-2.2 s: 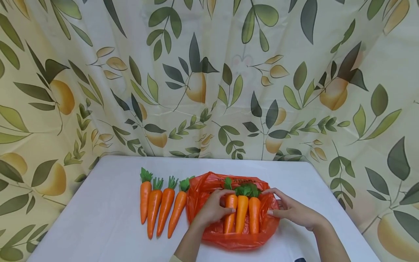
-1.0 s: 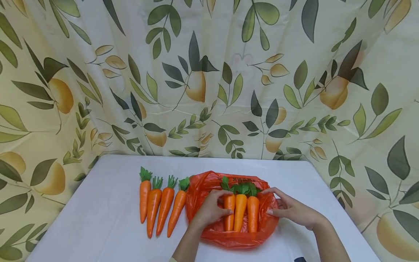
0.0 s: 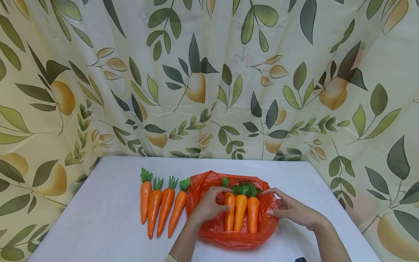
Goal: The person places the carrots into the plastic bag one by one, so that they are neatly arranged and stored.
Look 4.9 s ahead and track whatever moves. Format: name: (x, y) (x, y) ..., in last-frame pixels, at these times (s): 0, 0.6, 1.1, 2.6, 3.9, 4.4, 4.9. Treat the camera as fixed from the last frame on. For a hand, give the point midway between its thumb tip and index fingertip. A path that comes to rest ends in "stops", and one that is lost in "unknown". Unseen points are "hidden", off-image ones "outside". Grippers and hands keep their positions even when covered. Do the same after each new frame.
left hand: (239, 200) (237, 195) (232, 190) (197, 182) (155, 186) (150, 188) (153, 191)

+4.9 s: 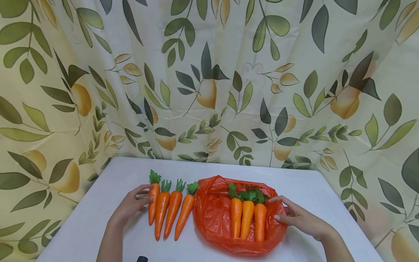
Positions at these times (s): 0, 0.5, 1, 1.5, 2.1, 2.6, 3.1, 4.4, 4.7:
orange carrot with leafy top: (153, 200) (153, 200) (153, 200) (153, 200) (152, 201) (149, 200) (150, 198) (171, 191) (177, 192)
left hand: (161, 193) (163, 192) (165, 193) (165, 194) (166, 195) (161, 192) (161, 190) (183, 183) (188, 183)

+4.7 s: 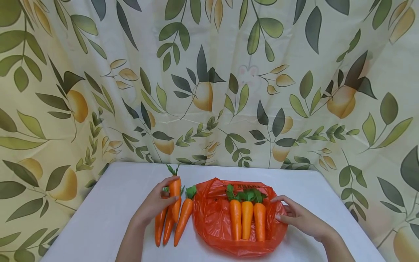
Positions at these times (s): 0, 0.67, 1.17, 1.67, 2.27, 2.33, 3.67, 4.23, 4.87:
orange carrot with leafy top: (175, 196) (186, 194) (194, 194) (205, 194) (223, 202) (225, 203) (225, 215) stops
left hand: (187, 187) (198, 187) (206, 186) (218, 186) (236, 194) (237, 195) (237, 207) stops

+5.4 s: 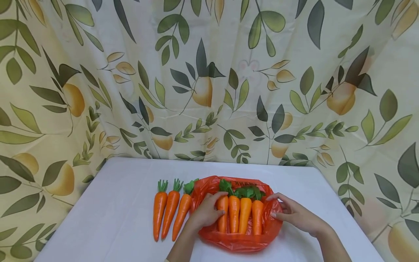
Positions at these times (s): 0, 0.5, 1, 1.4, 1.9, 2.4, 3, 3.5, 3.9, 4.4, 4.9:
left hand: (234, 202) (235, 201) (236, 200) (233, 196) (221, 187) (204, 184) (179, 185) (167, 189) (169, 193) (173, 199) (173, 200)

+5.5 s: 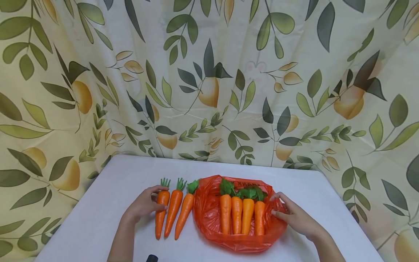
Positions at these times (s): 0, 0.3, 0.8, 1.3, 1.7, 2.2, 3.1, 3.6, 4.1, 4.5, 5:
orange carrot with spiky stems: (161, 210) (160, 211) (159, 210) (165, 202) (174, 198) (196, 200) (229, 204) (242, 210) (251, 206) (250, 203) (252, 210)
left hand: (176, 199) (176, 200) (175, 198) (177, 187) (185, 183) (207, 185) (242, 190) (255, 196) (263, 192) (261, 187) (265, 198)

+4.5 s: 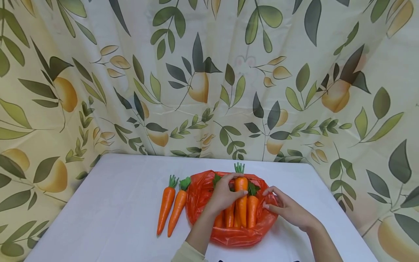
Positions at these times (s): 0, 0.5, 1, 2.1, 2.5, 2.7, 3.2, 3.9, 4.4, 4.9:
orange carrot with spiky stems: (242, 198) (244, 205) (246, 209) stops
left hand: (252, 182) (257, 192) (261, 199) (253, 193) (235, 183) (229, 181) (208, 175) (181, 181) (173, 186) (179, 190)

